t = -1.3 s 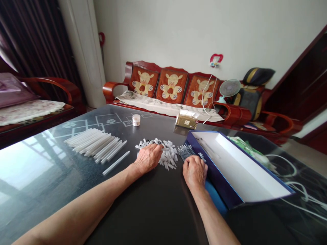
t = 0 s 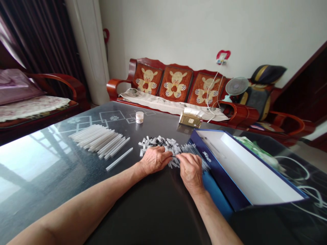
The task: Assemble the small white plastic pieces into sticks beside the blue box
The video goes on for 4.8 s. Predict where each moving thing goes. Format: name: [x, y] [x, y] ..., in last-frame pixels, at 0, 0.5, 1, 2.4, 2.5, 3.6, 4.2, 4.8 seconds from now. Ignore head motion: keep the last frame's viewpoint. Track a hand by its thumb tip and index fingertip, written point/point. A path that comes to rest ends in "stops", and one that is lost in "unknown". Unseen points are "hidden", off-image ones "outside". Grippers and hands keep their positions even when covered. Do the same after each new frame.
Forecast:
translucent white pen barrel: [171, 155] [168, 154] [170, 149] [171, 154] [172, 154] [171, 155] [154, 138] [148, 131]
left hand: [172, 159]/[171, 155] [170, 155]/[169, 154] [167, 153]/[172, 146] [171, 158]/[172, 154] [171, 158]/[170, 157] [171, 158]/[170, 157] [156, 139]/[158, 135] [148, 134]/[150, 127]
right hand: [182, 158]/[176, 156] [188, 155]/[187, 152] [177, 162]/[174, 158] [179, 155]/[180, 152] [178, 156]/[179, 153] [180, 155]/[181, 152] [177, 163]/[174, 158] [153, 155]/[151, 156]

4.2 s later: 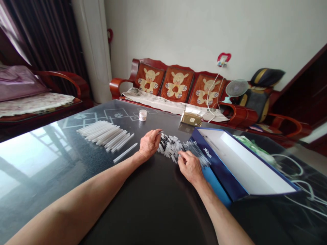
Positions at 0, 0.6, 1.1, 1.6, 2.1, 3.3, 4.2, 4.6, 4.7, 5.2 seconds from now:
translucent white pen barrel: [158, 133] [152, 127] [162, 136] [168, 142] [169, 142] [171, 144] [172, 145] [171, 145] [171, 145] [168, 141]
left hand: [160, 135]/[162, 131] [152, 129]/[154, 123] [162, 138]/[164, 136] [168, 144]/[170, 141] [168, 145]/[171, 142] [169, 147]/[172, 143] [170, 147]/[172, 145] [170, 147]/[172, 145] [170, 147]/[172, 145] [167, 145]/[169, 142]
right hand: [180, 157]/[177, 153] [157, 150]/[155, 151] [170, 141]/[171, 139] [175, 144]/[176, 142] [174, 145]/[174, 142] [176, 144]/[174, 146] [177, 143]/[174, 149] [175, 144]/[175, 151] [175, 143]/[175, 152] [173, 156]/[174, 158]

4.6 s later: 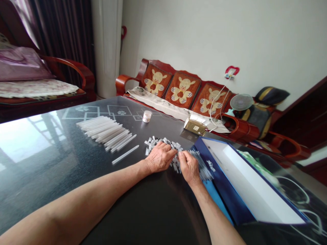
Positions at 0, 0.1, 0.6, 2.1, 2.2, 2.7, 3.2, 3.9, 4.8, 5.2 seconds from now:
translucent white pen barrel: [175, 153] [175, 153] [172, 148] [156, 133] [157, 134] [177, 145] [175, 153] [174, 152] [176, 150] [184, 149]
small translucent pen cap: hidden hidden [174, 164] [178, 151] [178, 151] [190, 148] [181, 151] [178, 152] [180, 150] [192, 151]
left hand: [174, 155]/[176, 153] [174, 155]/[175, 153] [171, 152]/[173, 149] [160, 132]/[154, 128] [160, 133]/[155, 129] [172, 142]/[169, 144] [176, 156]/[173, 161] [168, 156]/[170, 156] [171, 153]/[171, 153] [172, 150]/[177, 141]
right hand: [180, 153]/[179, 160] [180, 152]/[179, 161] [175, 165]/[176, 167] [179, 151]/[183, 149] [178, 152]/[182, 150] [191, 149]/[194, 148] [181, 150]/[179, 147] [180, 150]/[179, 149] [179, 150]/[179, 150] [197, 151]/[192, 150]

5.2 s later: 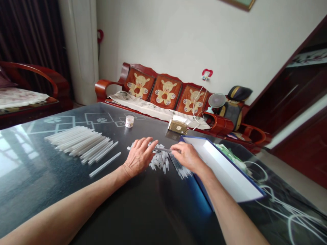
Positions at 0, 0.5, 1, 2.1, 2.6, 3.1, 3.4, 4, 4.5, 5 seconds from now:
translucent white pen barrel: [105, 165] [105, 165] [105, 165] [149, 157] [156, 153] [156, 153] [155, 154] [157, 157] [162, 155] [149, 141]
left hand: [153, 153]/[157, 143] [144, 141]/[148, 137] [119, 146]/[121, 147] [143, 162]/[150, 161] [153, 160]/[158, 156] [157, 156]/[157, 154] [156, 156]/[156, 156] [160, 158]/[158, 158] [155, 162]/[163, 151] [147, 146]/[152, 139]

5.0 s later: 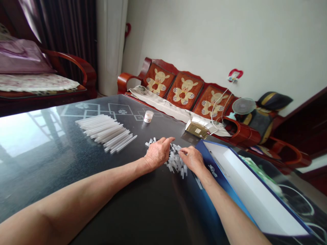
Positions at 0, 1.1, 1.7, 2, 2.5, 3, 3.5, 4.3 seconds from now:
translucent white pen barrel: [171, 141] [173, 148] [173, 150] [172, 150] [174, 151] stops
left hand: [168, 145]/[173, 139] [174, 151]/[174, 149] [173, 153]/[172, 152] [172, 152]/[172, 152] [174, 154]/[173, 153] stops
right hand: [181, 152]/[180, 152] [179, 150]/[178, 148] [177, 152]/[176, 149] [176, 152]/[175, 149] [179, 152]/[177, 152] [179, 152]/[177, 154] [179, 151]/[177, 155] [177, 151]/[177, 160]

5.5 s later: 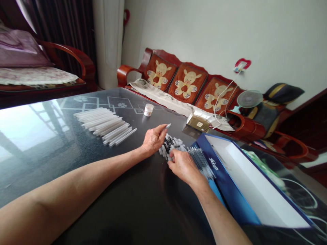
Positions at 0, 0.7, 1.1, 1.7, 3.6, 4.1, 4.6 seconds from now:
translucent white pen barrel: [166, 129] [175, 142] [174, 143] [174, 145] [220, 157] hidden hidden
small translucent pen cap: [169, 159] [180, 141] [178, 143] [177, 146] hidden hidden hidden
left hand: [166, 130]/[168, 126] [175, 145]/[177, 141] [173, 146]/[172, 147] [166, 149]/[170, 148] [170, 149]/[177, 145] unknown
right hand: [172, 160]/[169, 156] [183, 140]/[183, 139] [181, 142]/[180, 140] [179, 145]/[179, 144] [221, 151]/[222, 157] [219, 136]/[216, 135] [173, 142]/[170, 141]

